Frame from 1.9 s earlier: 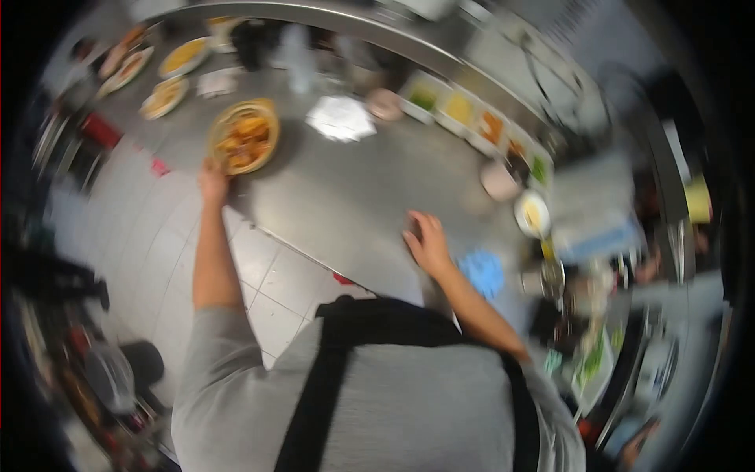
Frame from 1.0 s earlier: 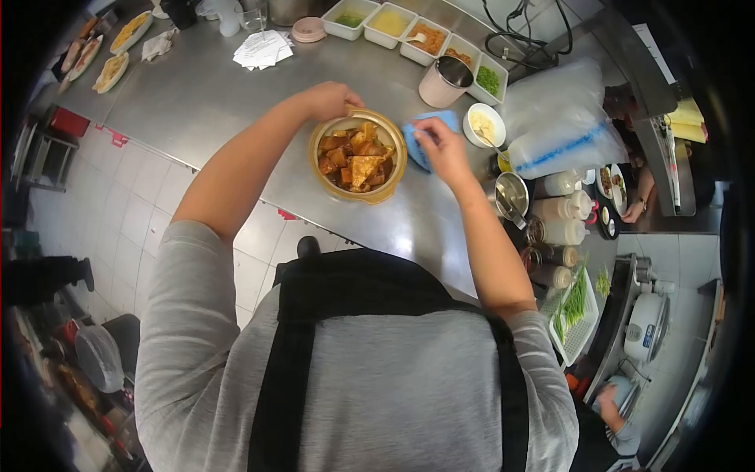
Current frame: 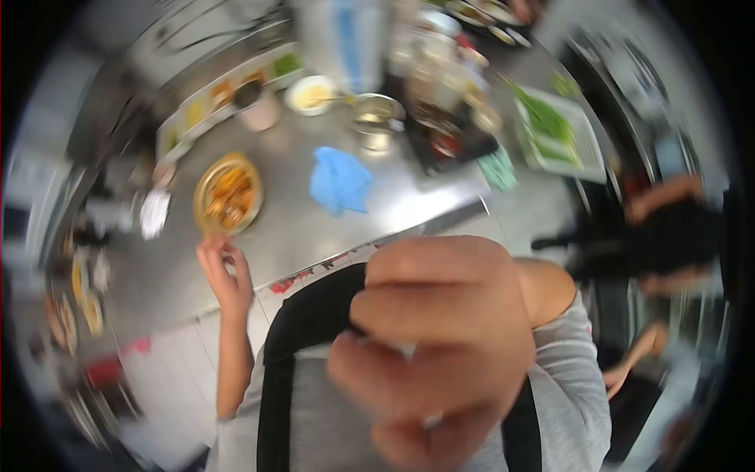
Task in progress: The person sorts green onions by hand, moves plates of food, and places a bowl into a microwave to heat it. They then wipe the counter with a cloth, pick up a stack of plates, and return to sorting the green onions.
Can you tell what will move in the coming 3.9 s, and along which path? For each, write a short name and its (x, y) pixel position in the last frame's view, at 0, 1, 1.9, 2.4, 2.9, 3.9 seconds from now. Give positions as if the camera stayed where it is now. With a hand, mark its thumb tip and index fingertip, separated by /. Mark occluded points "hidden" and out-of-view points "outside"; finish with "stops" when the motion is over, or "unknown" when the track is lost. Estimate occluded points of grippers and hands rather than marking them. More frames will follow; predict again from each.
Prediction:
left hand: (234, 251)/(228, 236) (481, 369)/(509, 368) (607, 308)/(618, 312) (588, 294)/(587, 293) (624, 354)/(622, 353) (601, 447)/(596, 446)
right hand: (385, 362)/(363, 371) outside (517, 345)/(514, 343) (590, 395)/(584, 397) (578, 455)/(568, 461) outside

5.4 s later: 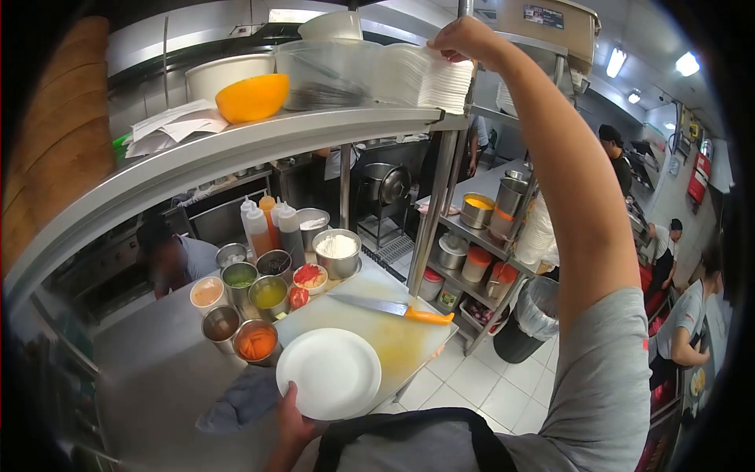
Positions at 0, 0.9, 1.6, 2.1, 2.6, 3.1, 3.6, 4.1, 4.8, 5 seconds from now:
round white plate: (329, 373) (340, 363) (342, 367) (437, 342) (600, 432) hidden hidden hidden hidden hidden
white paper napkin: hidden hidden (448, 61) (491, 193) (619, 427) hidden hidden hidden hidden hidden
left hand: (293, 383)/(302, 373) (304, 371)/(316, 360) (306, 372)/(319, 363) (406, 339)/(408, 329) (597, 431)/(599, 412) unknown
right hand: (427, 46)/(435, 50) (434, 46)/(434, 49) (440, 50)/(437, 50) (515, 246)/(521, 239) (598, 462)/(605, 452) unknown

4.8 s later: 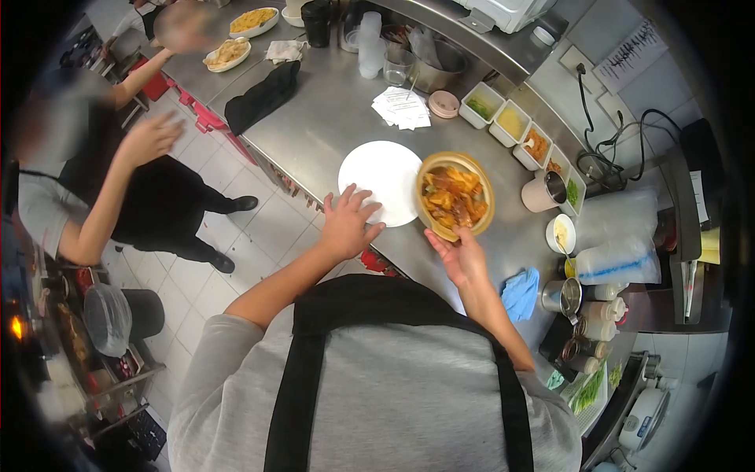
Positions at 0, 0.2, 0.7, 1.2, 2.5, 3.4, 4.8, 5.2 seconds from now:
tan clay bowl of food: (454, 195) (411, 175) (393, 171) (451, 204) outside outside hidden hidden
blue cloth: (520, 294) (520, 294) (520, 294) (520, 294) (520, 294) hidden (524, 300) (500, 307)
left hand: (378, 228)/(377, 207) (372, 221)/(370, 199) (349, 208)/(345, 186) (509, 22)/(534, 27) (171, 25)/(129, 15) (213, 37)/outside outside (328, 246)/(328, 239)
right hand: (455, 225)/(445, 219) (423, 206)/(411, 202) (405, 196)/(394, 196) (464, 239)/(451, 229) outside outside (507, 282)/(519, 278) (529, 298)/(534, 304)

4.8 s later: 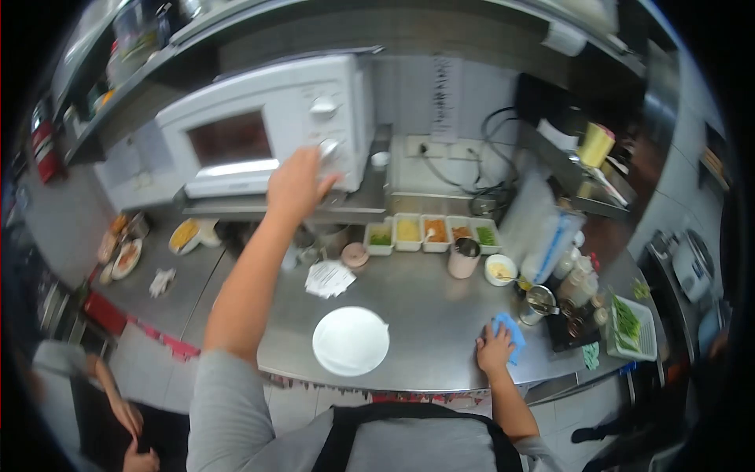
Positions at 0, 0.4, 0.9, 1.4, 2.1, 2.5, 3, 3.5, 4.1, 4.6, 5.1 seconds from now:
blue cloth: (510, 335) (494, 356) (497, 304) (467, 379) (488, 358) (474, 346) (454, 284) (426, 327) (424, 373) (439, 397) (501, 331)
round white plate: (350, 341) (350, 341) (350, 341) (350, 341) (350, 341) (350, 341) (353, 339) (371, 335) (353, 368) (393, 314) (405, 305)
white paper napkin: (354, 341) (354, 341) (354, 341) (354, 341) (354, 341) (354, 341) (356, 338) (372, 332) (355, 363) (390, 316) (401, 307)
left hand: (336, 179)/(318, 159) (340, 407)/(336, 402) (359, 426)/(358, 427) (465, 365)/(477, 360) (503, 340)/(499, 343) (387, 351)/(368, 343) (342, 365)/(325, 360) (357, 359)/(342, 353) (343, 403)/(328, 395) (387, 337)/(381, 331) (398, 331)/(381, 329)
right hand: (482, 338)/(489, 327) (501, 334)/(509, 334) (506, 288)/(522, 290) (482, 392)/(475, 366) (524, 385)/(526, 370) (503, 370)/(502, 355) (473, 288)/(470, 281) (456, 321)/(445, 319) (452, 337)/(443, 343) (485, 388)/(482, 391) (537, 391)/(530, 380)

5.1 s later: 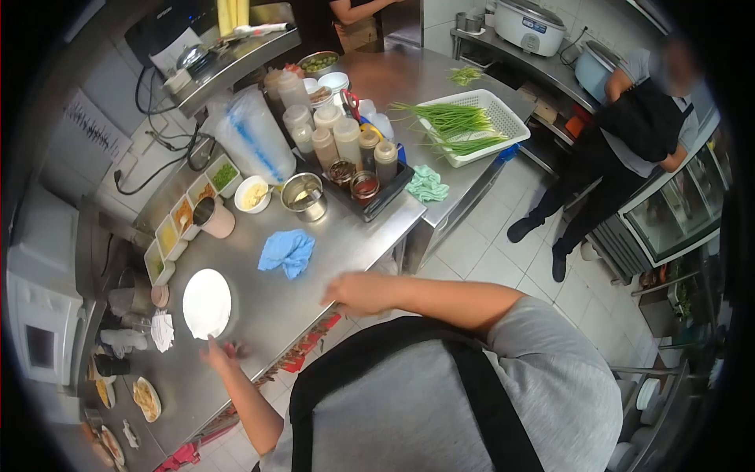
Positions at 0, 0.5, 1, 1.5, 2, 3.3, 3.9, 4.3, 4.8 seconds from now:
green onion stalk: hidden hidden hidden (488, 125) (497, 100) (489, 110) (492, 101) (493, 99) (483, 96)
left hand: (209, 337)/(203, 343) (282, 235)/(262, 224) (498, 131)/(497, 127) (491, 127)/(488, 127) (500, 98)/(495, 97) (494, 103)/(494, 108) (495, 98)/(492, 103) (495, 98)/(490, 103) (488, 92)/(483, 93)
right hand: (344, 305)/(326, 300) (515, 313)/(514, 307) (540, 164)/(537, 159) (525, 110)/(521, 98) (503, 90)/(497, 88) (493, 91)/(490, 94) (500, 91)/(496, 88) (503, 89)/(498, 85) (494, 77)/(491, 79)

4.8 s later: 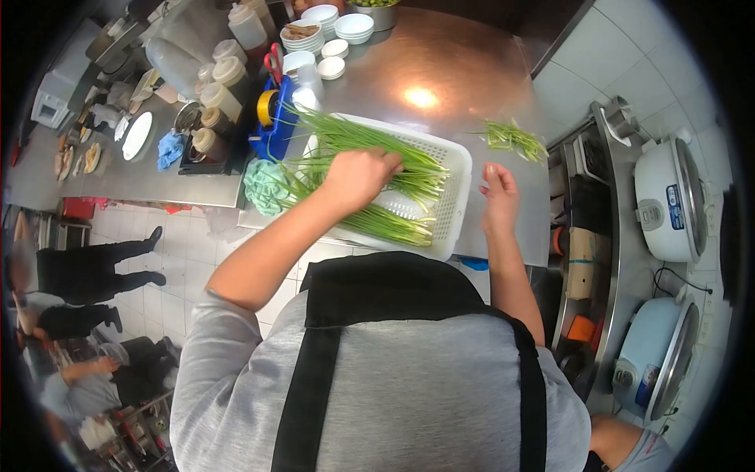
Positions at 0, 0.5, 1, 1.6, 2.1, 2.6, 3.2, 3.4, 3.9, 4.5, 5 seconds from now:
green onion stalk: (383, 169) (396, 157) hidden hidden hidden hidden hidden hidden hidden hidden hidden
green onion stalk: hidden hidden (380, 215) (411, 172) (408, 176) (380, 162) (396, 175) (396, 177) (406, 181) (401, 165) (415, 148)
left hand: (399, 171)/(394, 165) (402, 174)/(411, 167) (385, 218)/(387, 210) (418, 169)/(419, 171) (413, 176)/(410, 177) (387, 161)/(385, 165) (406, 175)/(405, 176) (406, 175)/(400, 174) (417, 183)/(413, 181) (412, 168)/(416, 158) (429, 146)/(428, 150)
right hand: (487, 168)/(482, 167) (508, 127)/(511, 130) (425, 195)/(422, 190) (443, 173)/(439, 162) (426, 176)/(427, 174) (448, 171)/(447, 173) (427, 169)/(431, 151) (432, 179)/(430, 166) (460, 164)/(461, 162) (500, 135)/(503, 132) (470, 118)/(472, 112)

